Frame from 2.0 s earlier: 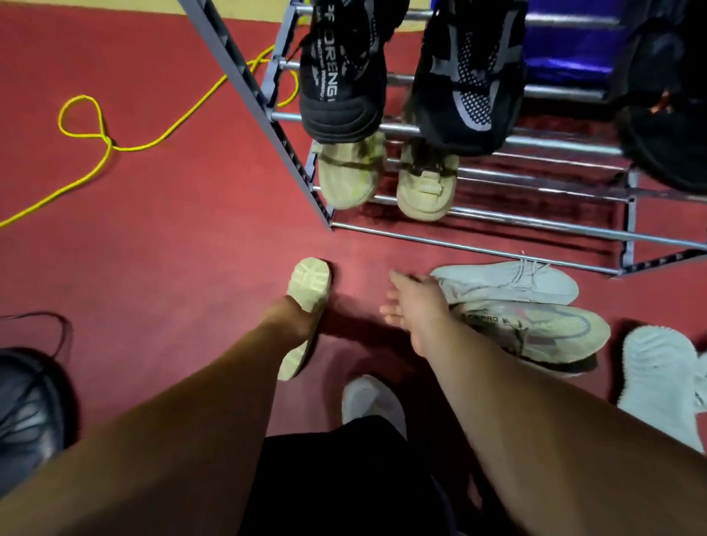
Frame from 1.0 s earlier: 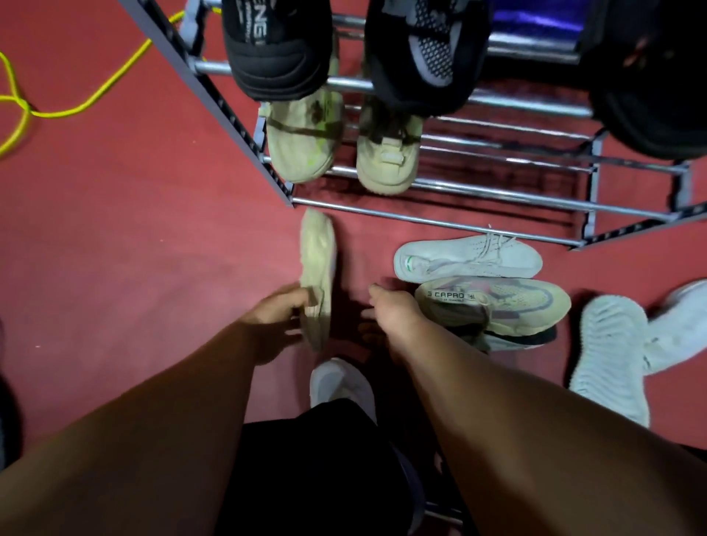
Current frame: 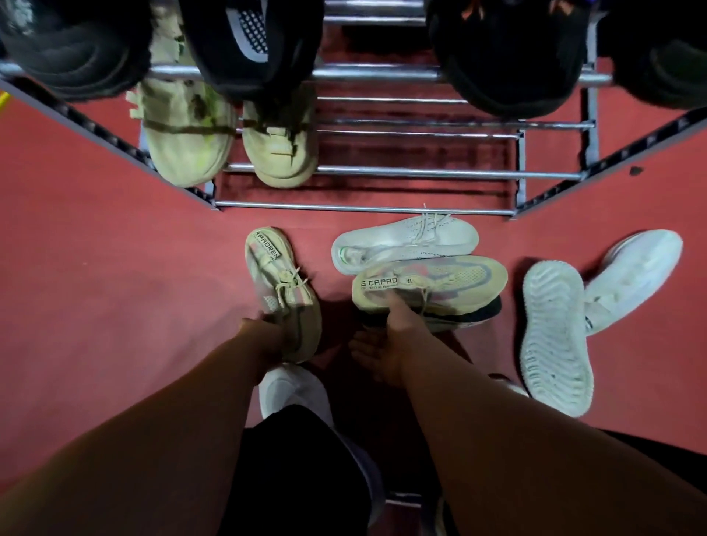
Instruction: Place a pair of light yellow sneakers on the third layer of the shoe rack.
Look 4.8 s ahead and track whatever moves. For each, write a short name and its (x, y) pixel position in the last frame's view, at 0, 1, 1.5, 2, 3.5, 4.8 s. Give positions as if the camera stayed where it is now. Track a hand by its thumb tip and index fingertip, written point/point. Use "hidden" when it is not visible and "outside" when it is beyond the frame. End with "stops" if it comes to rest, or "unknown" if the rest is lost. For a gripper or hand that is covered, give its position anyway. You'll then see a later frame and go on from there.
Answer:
beige sneaker with lettering: (284, 294) (295, 290) (289, 310) outside (449, 145) (480, 125)
beige sneaker with lettering: (430, 287) (432, 287) (447, 289) outside (588, 187) (567, 134)
left hand: (292, 341)/(278, 332) (314, 334)/(311, 336) (286, 337)/(304, 339) (189, 464)/outside (442, 186)/(438, 195) (485, 227)/(475, 231)
right hand: (372, 289)/(353, 326) (367, 291)/(360, 299) (425, 281)/(407, 306) outside (621, 226)/(595, 213) (600, 237)/(588, 243)

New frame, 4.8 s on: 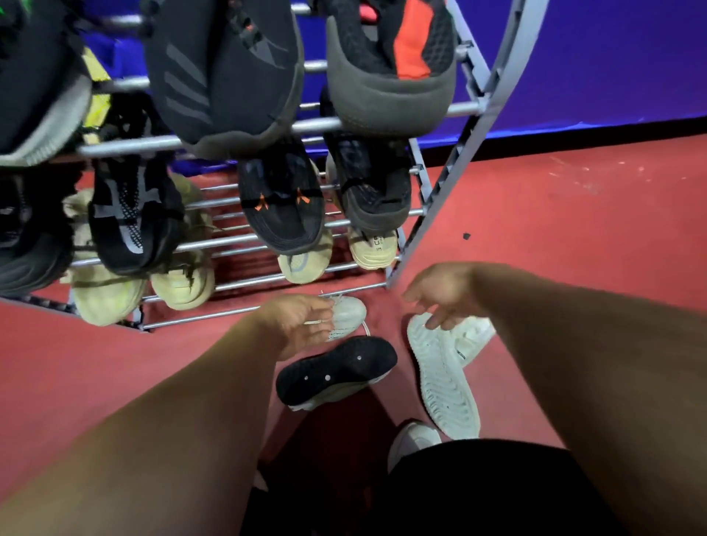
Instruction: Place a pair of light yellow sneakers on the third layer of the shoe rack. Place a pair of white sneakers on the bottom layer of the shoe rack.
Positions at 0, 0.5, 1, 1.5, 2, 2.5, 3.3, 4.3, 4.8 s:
white knit sneaker with black sole: (337, 317) (337, 317) (314, 320) (310, 325) (305, 327) (292, 327) (320, 364) stops
white sneaker with ridged white sole: (443, 376) (443, 376) (440, 376) (424, 346) (389, 300) (386, 311) (371, 310) (362, 311) (362, 294)
left hand: (336, 306)/(336, 309) (330, 324)/(332, 324) (330, 323)/(317, 323) (271, 322)/(259, 327) (279, 342)/(274, 344) (254, 329)/(241, 327) (316, 339)/(305, 351) (324, 411)/(319, 395) (318, 411)/(316, 394)
right hand: (407, 298)/(410, 301) (480, 326)/(480, 331) (426, 353)/(453, 342) (435, 318)/(447, 329) (432, 317)/(444, 292) (432, 319)/(432, 307) (393, 348)/(386, 349) (386, 360)/(377, 355) (382, 336)/(375, 325)

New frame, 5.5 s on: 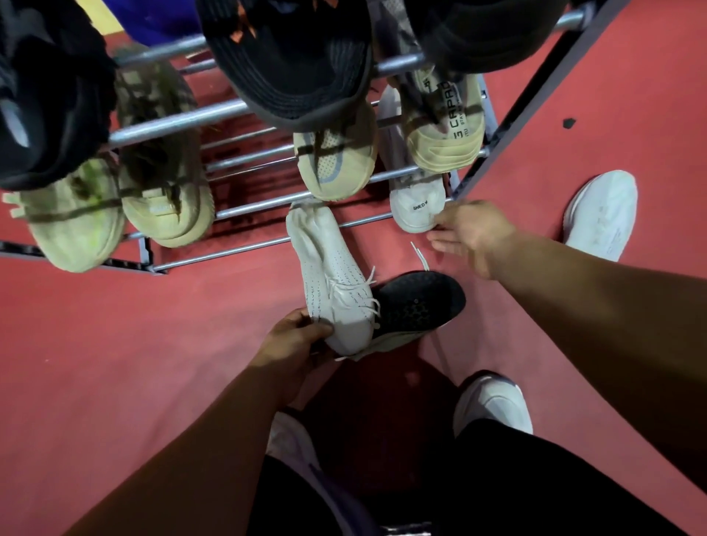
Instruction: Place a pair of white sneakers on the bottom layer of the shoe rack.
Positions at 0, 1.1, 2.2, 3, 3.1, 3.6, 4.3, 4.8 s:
white knit sneaker with black sole: (331, 279) (321, 268) (321, 268) (321, 268) (319, 279) (275, 295) (253, 300) (263, 316)
white knit sneaker with black sole: (407, 312) (407, 312) (407, 312) (407, 312) (407, 312) (407, 312) (379, 292) (380, 288)
white sneaker with ridged white sole: (599, 221) (565, 228) (373, 264) (357, 210) (358, 211) (350, 208) stops
left hand: (331, 333)/(332, 318) (396, 282)/(400, 281) (372, 309)/(377, 286) (300, 235)/(288, 236) (307, 261)/(281, 269) (271, 311)/(268, 310) (261, 332)/(257, 328) (262, 382)/(272, 363)
right hand: (436, 220)/(436, 215) (553, 288)/(544, 266) (415, 242)/(404, 257) (370, 246)/(355, 244) (370, 245)/(356, 239) (360, 239)/(365, 245) (412, 301)/(404, 300) (427, 327)/(398, 296)

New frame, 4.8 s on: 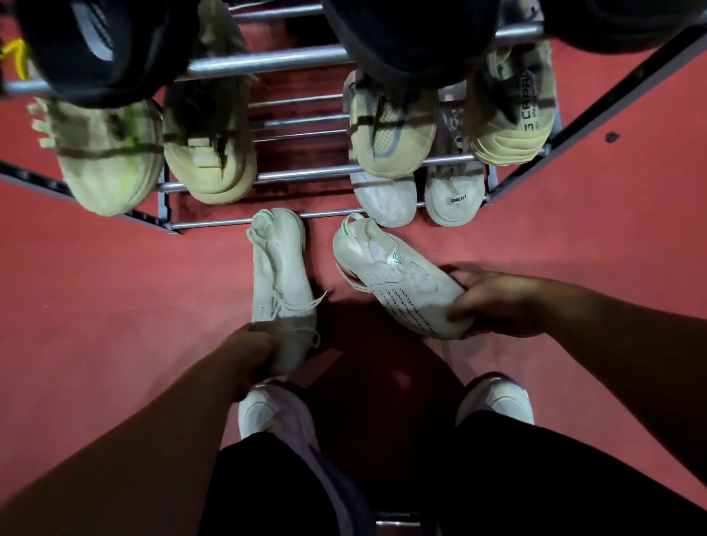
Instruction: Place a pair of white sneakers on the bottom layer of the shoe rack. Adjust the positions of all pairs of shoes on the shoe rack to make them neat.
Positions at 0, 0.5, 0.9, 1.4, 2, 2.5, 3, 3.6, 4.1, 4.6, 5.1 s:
white knit sneaker with black sole: (282, 290) (299, 315) (292, 311) (213, 268) (196, 218) (191, 211) (191, 208) (188, 209) (178, 221) stops
white knit sneaker with black sole: (402, 277) (406, 281) (372, 288) (314, 254) (291, 202) (259, 216) (258, 212) (246, 211) stops
left hand: (273, 356)/(283, 338) (253, 298)/(237, 322) (359, 338)/(357, 341) (260, 315)/(255, 308) (200, 234)/(204, 215) (199, 215)/(212, 220) (192, 216)/(209, 217) (190, 218)/(207, 221) (187, 228)/(204, 246) (71, 207)/(111, 222) unknown
right hand: (452, 321)/(422, 288) (459, 320)/(427, 287) (417, 330)/(392, 304) (347, 298)/(329, 265) (298, 211)/(289, 203) (258, 219)/(263, 223) (262, 217)/(257, 217) (251, 209)/(252, 219) (280, 213)/(292, 221) (389, 262)/(435, 260) unknown

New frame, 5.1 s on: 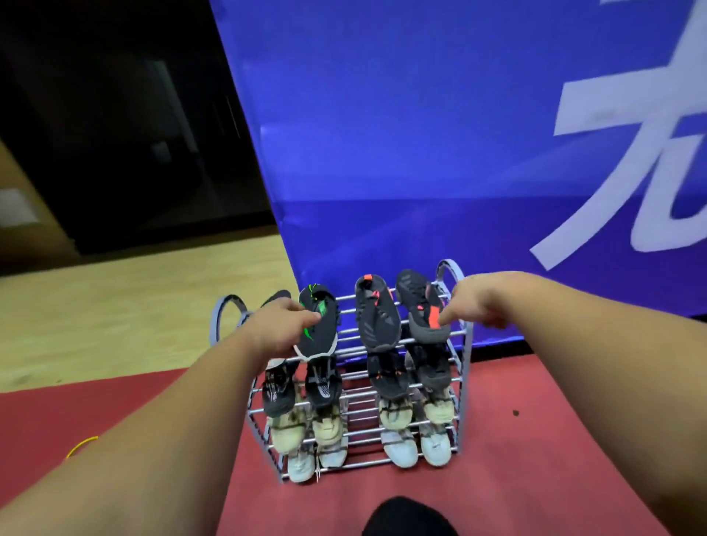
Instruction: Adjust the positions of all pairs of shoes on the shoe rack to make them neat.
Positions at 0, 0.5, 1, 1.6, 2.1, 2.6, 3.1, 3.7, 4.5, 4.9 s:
black sneaker with red accents: (377, 314) (377, 314) (377, 314) (377, 314) (377, 314) (377, 314) (377, 307) (366, 301) (362, 308) (381, 303)
left hand: (319, 318)/(308, 325) (343, 216)/(306, 182) (337, 201)/(295, 161) (333, 214)/(295, 176) (393, 259)/(365, 236) (382, 317)/(362, 304) (399, 333)/(362, 312) (380, 315)/(348, 311) (300, 307)/(309, 304) (358, 303)/(349, 307)
right hand: (447, 321)/(462, 322) (476, 161)/(516, 138) (433, 206)/(463, 182) (428, 215)/(443, 187) (466, 258)/(475, 242) (433, 312)/(436, 296) (415, 326)/(431, 304) (412, 317)/(427, 300) (423, 281)/(399, 309) (399, 311)/(396, 315)

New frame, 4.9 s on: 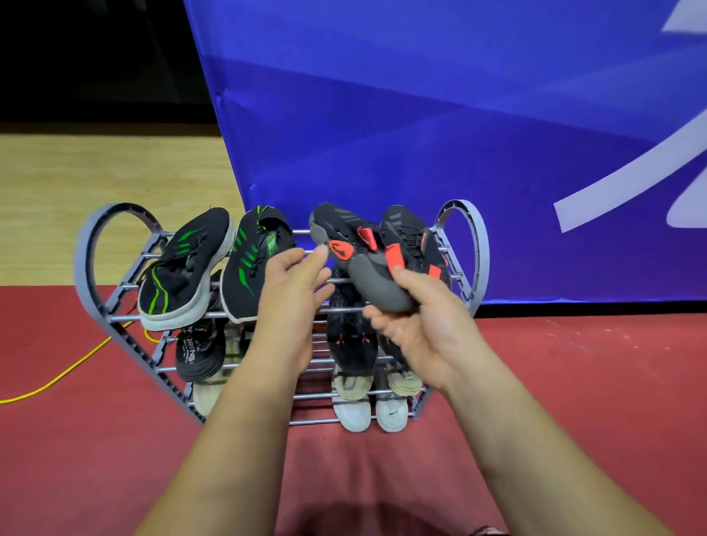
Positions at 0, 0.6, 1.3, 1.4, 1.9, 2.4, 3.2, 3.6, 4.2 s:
black sneaker with red accents: (362, 256) (353, 261) (365, 259) (365, 260) (335, 255) stops
black sneaker with red accents: (411, 241) (411, 241) (419, 259) (419, 259) (371, 270) stops
black sneaker with green stripes: (255, 260) (255, 260) (255, 260) (255, 260) (255, 260) (246, 264) (265, 256) (272, 286) (258, 249)
black sneaker with green stripes: (186, 267) (186, 267) (186, 267) (186, 267) (186, 267) (175, 265) (118, 262) (63, 268) (63, 268)
left hand: (324, 250)/(310, 254) (363, 310)/(348, 288) (385, 304)/(351, 273) (384, 305)/(352, 274) (248, 286)/(248, 268) (197, 311)/(144, 289) (198, 261)/(206, 267) (147, 233)/(186, 239) (212, 293)/(207, 293)
right hand: (388, 273)/(381, 276) (403, 293)/(393, 290) (406, 306)/(430, 283) (407, 302)/(428, 287) (300, 298)/(298, 332) (249, 300)/(240, 321) (307, 307)/(282, 317) (353, 314)/(316, 304) (324, 218)/(326, 209)

